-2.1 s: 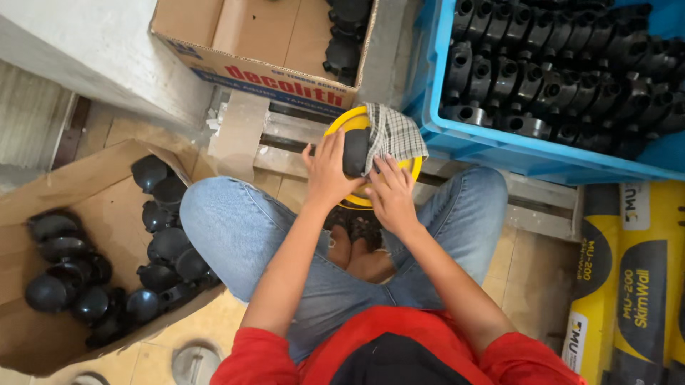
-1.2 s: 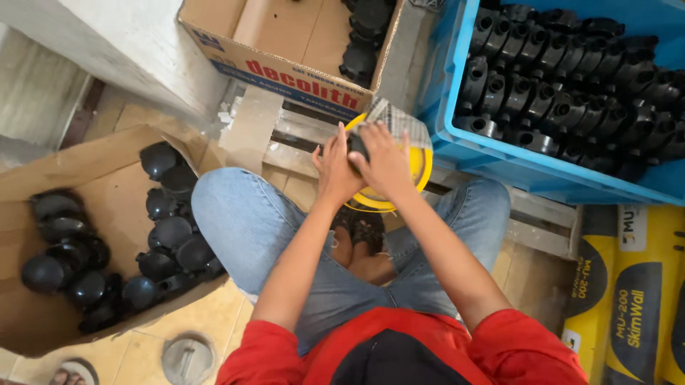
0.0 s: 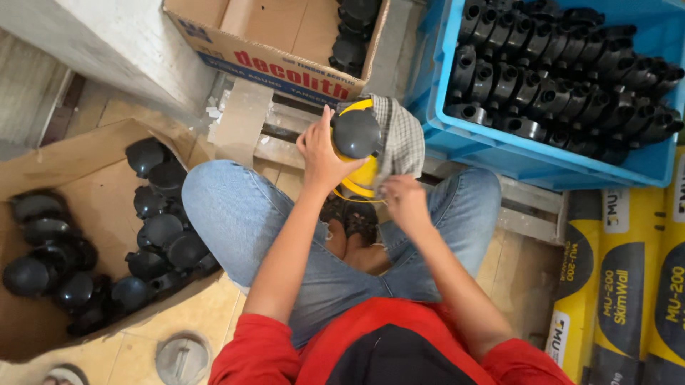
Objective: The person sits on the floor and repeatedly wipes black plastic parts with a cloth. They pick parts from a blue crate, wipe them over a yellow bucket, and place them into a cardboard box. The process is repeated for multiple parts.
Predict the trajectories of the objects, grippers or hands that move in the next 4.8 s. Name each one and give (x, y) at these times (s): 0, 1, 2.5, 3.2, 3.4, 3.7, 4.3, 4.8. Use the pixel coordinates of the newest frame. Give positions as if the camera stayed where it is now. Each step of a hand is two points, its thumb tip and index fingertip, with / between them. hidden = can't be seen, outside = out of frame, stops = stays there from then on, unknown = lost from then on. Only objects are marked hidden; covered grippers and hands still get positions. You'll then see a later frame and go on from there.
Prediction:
round black plastic part: (355, 134) (546, 125) hidden hidden hidden hidden hidden (554, 139)
round black plastic part: hidden outside outside outside outside outside (342, 76) (365, 148)
left hand: (365, 159)/(326, 108) (522, 166)/(541, 111) (471, 72)/(472, 49) (276, 15)/outside (285, 25)/outside (279, 11)/outside (318, 103)/(321, 40) (360, 179)/(345, 114)
right hand: (384, 190)/(382, 188) (533, 151)/(560, 121) (514, 46)/(509, 28) (284, 8)/outside (294, 14)/outside outside (343, 110)/(337, 54) (387, 172)/(394, 143)

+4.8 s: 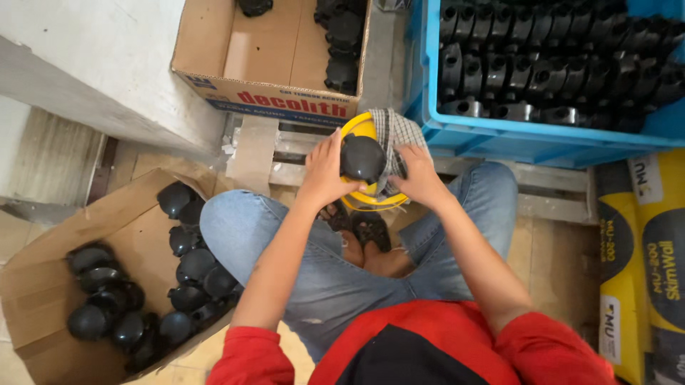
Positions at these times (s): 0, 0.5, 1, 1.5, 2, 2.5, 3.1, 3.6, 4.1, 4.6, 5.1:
grey checked cloth: (400, 144) (400, 127) (393, 128) (391, 127) (388, 133) (379, 131) (380, 131) (388, 125) stops
left hand: (363, 190)/(338, 129) (373, 184)/(345, 129) (367, 184)/(347, 133) (368, 181)/(346, 134) (359, 177)/(345, 135) (356, 171)/(334, 125) (359, 171)/(332, 121) (365, 173)/(335, 120) stops
right hand: (391, 177)/(393, 147) (403, 155)/(401, 153) (358, 162)/(357, 135) (356, 164)/(350, 139) (352, 172)/(342, 152) (354, 183)/(344, 168) (348, 196)/(352, 169) (361, 177)/(367, 142) (360, 157)/(365, 128) (363, 159)/(377, 128) (366, 162)/(366, 137)

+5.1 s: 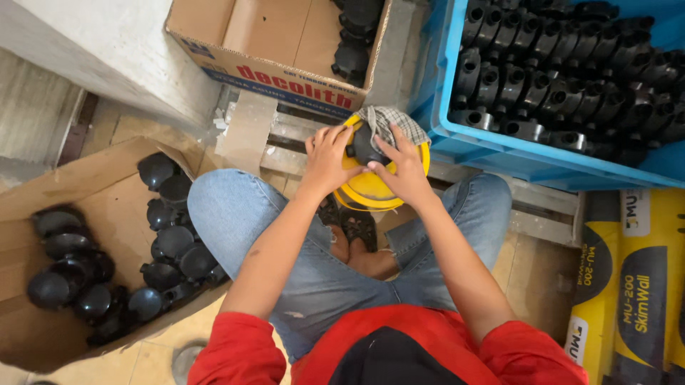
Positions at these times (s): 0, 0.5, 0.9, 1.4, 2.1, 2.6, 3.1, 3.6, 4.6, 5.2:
grey checked cloth: (393, 125) (387, 126) (399, 126) (392, 118) (402, 127) (396, 123) (398, 123) (396, 120) (416, 133) (412, 129)
round black plastic part: (369, 147) (364, 151) (365, 149) (364, 147) (367, 145) (367, 146) (366, 144) (367, 143) (376, 142) (384, 146)
left hand: (365, 172)/(351, 128) (365, 177)/(350, 124) (371, 179)/(355, 122) (370, 174)/(355, 123) (369, 173)/(355, 128) (361, 166)/(356, 127) (371, 168)/(357, 127) (365, 164)/(359, 126) (365, 168)/(377, 125) (360, 160)/(380, 133)
right hand: (368, 163)/(372, 137) (356, 178)/(358, 145) (364, 172)/(382, 136) (364, 147)/(372, 124) (367, 170)/(383, 138) (357, 171)/(366, 138) (355, 176)/(365, 143) (361, 157)/(370, 127) (392, 176)/(401, 145) (395, 147)/(395, 132)

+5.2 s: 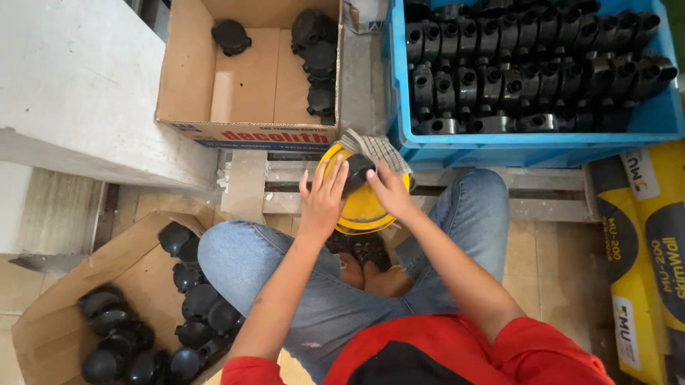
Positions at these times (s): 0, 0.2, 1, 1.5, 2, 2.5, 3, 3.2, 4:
grey checked cloth: (379, 151) (379, 152) (379, 159) (375, 158) (370, 160) (370, 160) (367, 151) (364, 163) (368, 152)
round black plastic part: (356, 172) (355, 173) (342, 169) (343, 178) stops
left hand: (339, 190)/(347, 163) (338, 190)/(346, 164) (358, 198)/(365, 188) (357, 200)/(329, 155) (355, 202)/(331, 156) (358, 200)/(330, 158) (355, 199)/(327, 157) (352, 203)/(328, 160) (352, 196)/(327, 160)
right hand: (366, 171)/(366, 157) (362, 187)/(369, 158) (362, 211)/(366, 178) (352, 220)/(351, 186) (354, 231)/(354, 196) (357, 224)/(356, 192) (356, 190)/(357, 164) (354, 231)/(347, 202) (334, 184)/(333, 159)

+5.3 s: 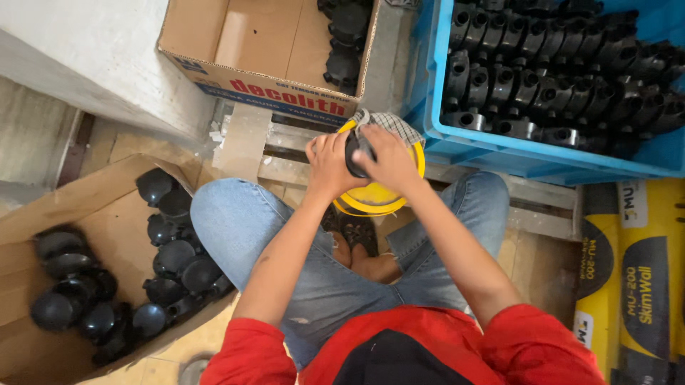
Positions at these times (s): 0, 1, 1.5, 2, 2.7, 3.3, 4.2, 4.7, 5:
grey checked cloth: (394, 125) (389, 142) (390, 141) (394, 135) (392, 132) (390, 129) (387, 131) (384, 137) (381, 139)
left hand: (365, 180)/(348, 133) (364, 181)/(349, 132) (365, 181)/(349, 132) (366, 181)/(349, 132) (361, 186)/(353, 132) (355, 168)/(349, 129) (368, 183)/(342, 130) (359, 182)/(343, 132) (357, 180)/(342, 132)
right hand: (354, 155)/(359, 129) (375, 211)/(373, 178) (373, 209)/(372, 178) (371, 194)/(382, 156) (374, 190)/(383, 154) (374, 166)/(382, 141) (347, 183)/(358, 145) (367, 207)/(367, 177) (352, 203)/(356, 175)

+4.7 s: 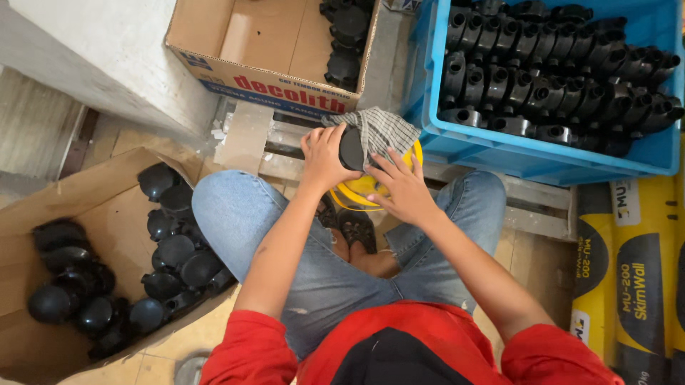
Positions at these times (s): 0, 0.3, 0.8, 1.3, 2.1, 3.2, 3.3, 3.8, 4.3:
round black plastic part: (352, 148) (350, 149) (352, 149) (357, 144) (375, 143) (360, 147) (363, 152) stops
left hand: (358, 175)/(343, 126) (357, 174)/(342, 127) (353, 175)/(340, 127) (358, 167)/(340, 120) (357, 153)/(348, 135) (366, 174)/(346, 127) (363, 179)/(351, 129) stops
right hand: (367, 199)/(367, 170) (352, 195)/(356, 168) (345, 183)/(346, 156) (377, 177)/(379, 167) (386, 157)/(393, 133) (407, 147)/(408, 144) (406, 142)/(408, 137) (356, 152)/(363, 131) (364, 156)/(371, 135)

